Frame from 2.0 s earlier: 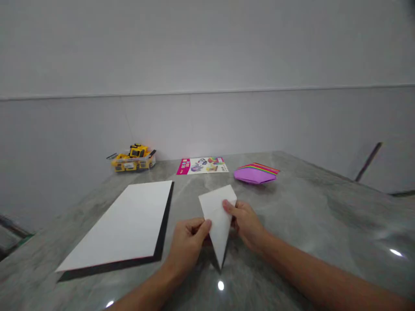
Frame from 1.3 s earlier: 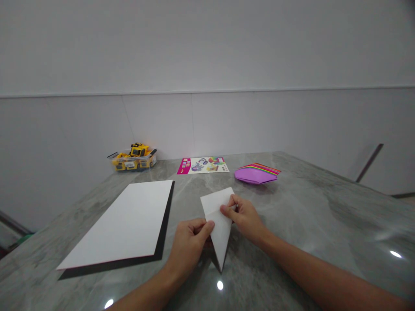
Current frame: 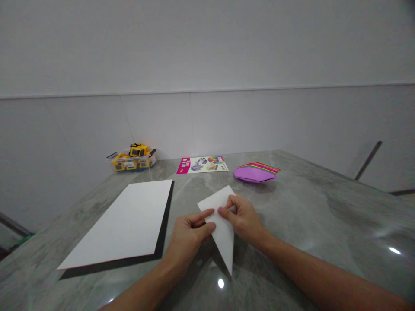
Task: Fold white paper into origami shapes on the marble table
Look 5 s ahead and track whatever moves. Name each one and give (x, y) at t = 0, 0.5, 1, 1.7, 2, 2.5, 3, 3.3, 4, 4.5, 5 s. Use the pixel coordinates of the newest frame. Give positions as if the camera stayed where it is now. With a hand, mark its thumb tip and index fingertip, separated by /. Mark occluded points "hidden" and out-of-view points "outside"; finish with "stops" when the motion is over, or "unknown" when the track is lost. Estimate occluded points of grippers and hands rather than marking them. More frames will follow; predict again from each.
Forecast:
folded white paper: (220, 223) (221, 222) (221, 223) (205, 202) (203, 197) (201, 200) (209, 209) (213, 213) (211, 209) (215, 210) (211, 212)
left hand: (217, 223)/(214, 210) (217, 222)/(215, 210) (217, 221)/(214, 211) (197, 207)/(194, 198) (195, 207)/(192, 197) (192, 206)/(189, 196) (200, 214)/(198, 204) (202, 215)/(201, 205) (207, 213)/(205, 206) (212, 218)/(210, 210) (206, 213)/(202, 205)
right hand: (220, 208)/(229, 214) (220, 208)/(227, 214) (221, 208)/(230, 215) (206, 229)/(210, 240) (207, 223)/(208, 233) (205, 233)/(218, 252) (209, 218)/(224, 241) (213, 220)/(228, 248) (220, 199)/(219, 205) (227, 194)/(224, 201) (220, 203)/(222, 220)

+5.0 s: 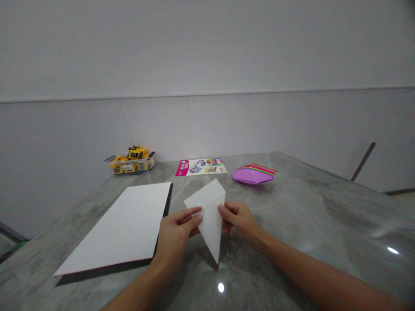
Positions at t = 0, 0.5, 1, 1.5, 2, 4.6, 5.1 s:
folded white paper: (209, 214) (207, 228) (215, 236) (211, 233) (213, 225) (190, 218) (190, 204)
left hand: (205, 215)/(201, 208) (198, 209)/(208, 230) (207, 213)/(210, 240) (206, 211)/(209, 237) (204, 214)/(216, 234) unknown
right hand: (218, 205)/(220, 222) (204, 237)/(215, 268) (208, 245)/(212, 279) (215, 228)/(221, 268) (209, 230)/(222, 278) (186, 277)/(208, 297) (201, 231)/(221, 261)

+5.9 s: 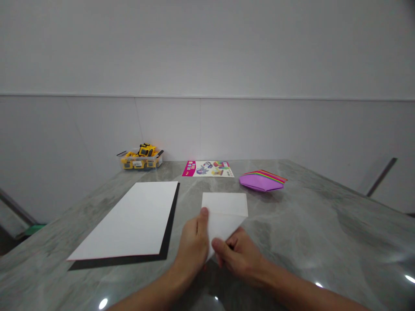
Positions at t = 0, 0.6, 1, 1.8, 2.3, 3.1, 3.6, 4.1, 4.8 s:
folded white paper: (221, 219) (216, 217) (214, 218) (210, 207) (204, 218) (196, 214) (200, 207) (210, 215) (213, 197)
left hand: (209, 207)/(215, 234) (223, 225)/(221, 221) (221, 222)/(220, 221) (204, 213)/(211, 215) (214, 220)/(217, 240) (206, 214)/(210, 220) (214, 214)/(190, 197) (216, 222)/(202, 196) (202, 207)/(205, 201)
right hand: (215, 235)/(225, 267) (223, 216)/(238, 241) (226, 206)/(233, 229) (205, 236)/(223, 265) (216, 221)/(225, 247) (213, 235)/(216, 253) (213, 235)/(216, 248) (214, 228)/(209, 234) (227, 208)/(227, 222)

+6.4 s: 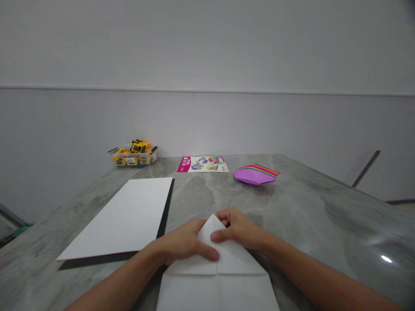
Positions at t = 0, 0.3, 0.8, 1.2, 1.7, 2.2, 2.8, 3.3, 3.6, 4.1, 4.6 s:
folded white paper: (217, 271) (217, 273) (216, 275) (217, 275) (212, 264) (209, 255) (205, 255) (199, 253) (198, 251) (202, 216) (207, 216)
left hand: (219, 259)/(227, 237) (219, 260)/(227, 235) (219, 259)/(219, 253) (219, 255)/(221, 251) (211, 247)/(214, 242) (209, 239)/(211, 236) (210, 232)/(207, 237) (205, 210)/(206, 222) (204, 208)/(199, 222) (194, 198)/(192, 197) (203, 208)/(199, 197)
right hand: (213, 243)/(208, 233) (211, 243)/(209, 236) (210, 228)/(216, 237) (211, 222)/(219, 235) (212, 233)/(215, 238) (211, 233)/(210, 231) (209, 240)/(213, 222) (208, 248)/(205, 213) (208, 243)/(206, 210) (217, 204)/(219, 200) (217, 205)/(220, 195)

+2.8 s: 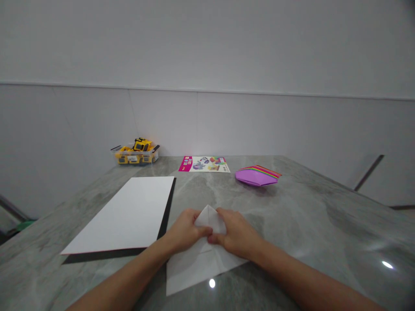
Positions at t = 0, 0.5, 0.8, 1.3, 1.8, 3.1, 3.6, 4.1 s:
folded white paper: (206, 253) (200, 251) (199, 249) (204, 215) (208, 215) (223, 216) stops
left hand: (211, 231)/(209, 236) (207, 209)/(207, 221) (206, 207)/(200, 221) (196, 197)/(194, 196) (205, 207)/(201, 197) (200, 202)/(197, 235) (208, 208)/(203, 234) (207, 207)/(207, 214)
right hand: (211, 239)/(214, 221) (209, 247)/(207, 212) (209, 242)/(208, 209) (219, 204)/(220, 199) (219, 205)/(221, 195) (220, 211)/(217, 207) (221, 209)/(217, 208) (217, 210)/(215, 208)

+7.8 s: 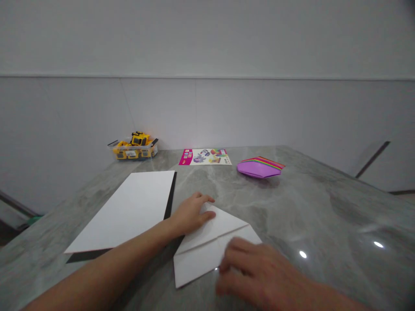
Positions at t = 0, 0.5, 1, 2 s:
folded white paper: (211, 241) (210, 217) stops
left hand: (212, 212)/(214, 200) (209, 241)/(214, 212) (207, 230)/(215, 223) (191, 224)/(195, 233)
right hand: (229, 309)/(213, 266) (215, 240)/(208, 216) (217, 229)/(212, 223) (239, 224)/(234, 226)

